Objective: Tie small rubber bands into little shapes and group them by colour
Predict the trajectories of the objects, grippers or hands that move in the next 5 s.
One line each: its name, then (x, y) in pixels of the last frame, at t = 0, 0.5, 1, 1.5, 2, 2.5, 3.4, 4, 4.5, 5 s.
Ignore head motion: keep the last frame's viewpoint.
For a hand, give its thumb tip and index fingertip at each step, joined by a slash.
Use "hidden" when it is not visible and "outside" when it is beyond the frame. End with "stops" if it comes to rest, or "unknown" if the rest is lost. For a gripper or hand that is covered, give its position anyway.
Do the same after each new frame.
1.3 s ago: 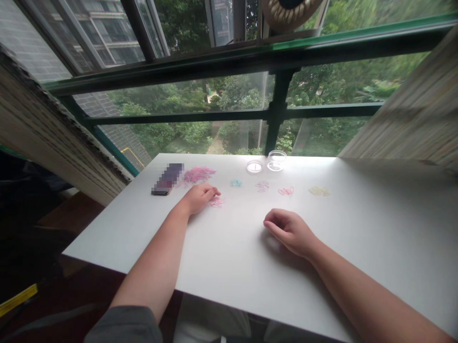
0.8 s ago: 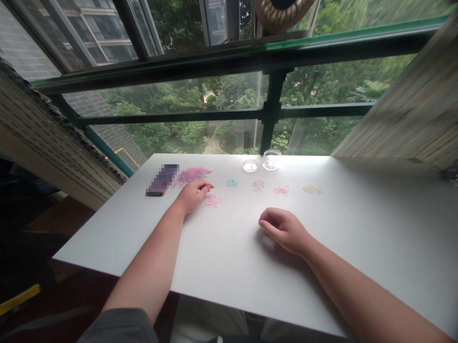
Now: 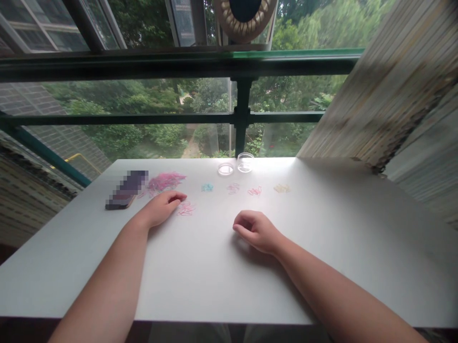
small pink rubber band: hidden hidden hidden hidden hidden hidden hidden (155, 192) (198, 190) (234, 209)
left hand: (181, 202)/(185, 198) (177, 205)/(188, 202) (180, 204)/(188, 204) (182, 203)/(188, 201) (179, 202)/(186, 200) (181, 202)/(189, 201) (159, 199)/(156, 195) (154, 194)/(156, 193) (196, 194)/(198, 194) (231, 211)/(234, 211)
right hand: (237, 228)/(238, 231) (238, 227)/(239, 231) (238, 228)/(239, 232) (238, 228)/(240, 232) (238, 228)/(240, 233) (237, 228)/(240, 234) (236, 229)/(239, 235) (236, 229)/(238, 235) (236, 227)/(237, 232) (240, 215)/(242, 218)

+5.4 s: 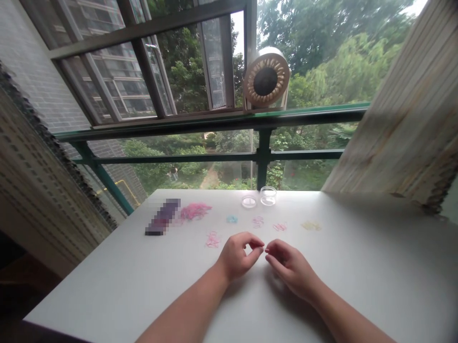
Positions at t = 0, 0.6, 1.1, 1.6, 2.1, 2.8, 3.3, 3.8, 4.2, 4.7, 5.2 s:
small pink rubber band: (265, 248) (266, 249) (266, 250) (265, 251) (265, 250) (266, 250) (267, 249) (267, 253) (266, 251) (243, 235) (213, 234)
left hand: (261, 250)/(264, 249) (261, 252)/(265, 251) (263, 253)/(264, 250) (261, 252)/(263, 251) (261, 252)/(262, 252) (262, 251)/(263, 253) (262, 250)/(264, 251) (264, 254)/(265, 255) (262, 252)/(262, 253) (241, 236)/(242, 236) (210, 236)/(210, 234)

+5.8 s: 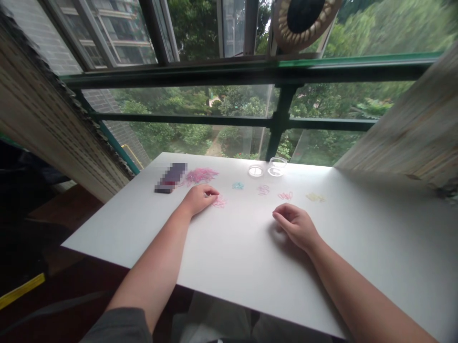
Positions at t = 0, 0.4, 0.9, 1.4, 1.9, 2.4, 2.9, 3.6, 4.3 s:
small pink rubber band: hidden hidden hidden hidden hidden hidden hidden (207, 177) (275, 202)
left hand: (216, 196)/(218, 196) (215, 197)/(217, 195) (215, 198)/(217, 197) (216, 197)/(219, 196) (190, 182)/(192, 179) (208, 183)/(209, 182) (205, 180)/(206, 181) (206, 176)/(208, 177) (273, 205)/(273, 203)
right hand: (273, 214)/(275, 217) (273, 213)/(276, 216) (274, 213)/(277, 216) (274, 213)/(276, 216) (273, 215)/(274, 220) (272, 217)/(272, 221) (272, 217)/(272, 221) (271, 217)/(273, 222) (277, 212)/(277, 205)

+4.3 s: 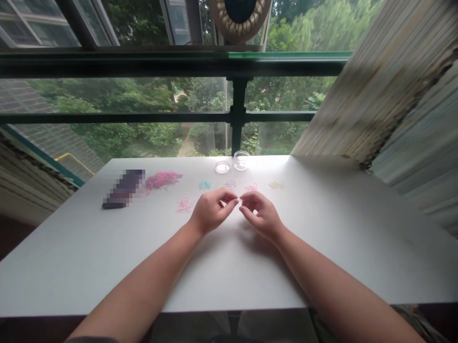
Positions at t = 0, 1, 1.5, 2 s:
small pink rubber band: (239, 199) (236, 212) stops
left hand: (236, 203)/(236, 201) (234, 215)/(235, 214) (231, 215)/(233, 215) (230, 217)/(235, 216)
right hand: (242, 209)/(241, 201) (240, 215)/(239, 215) stops

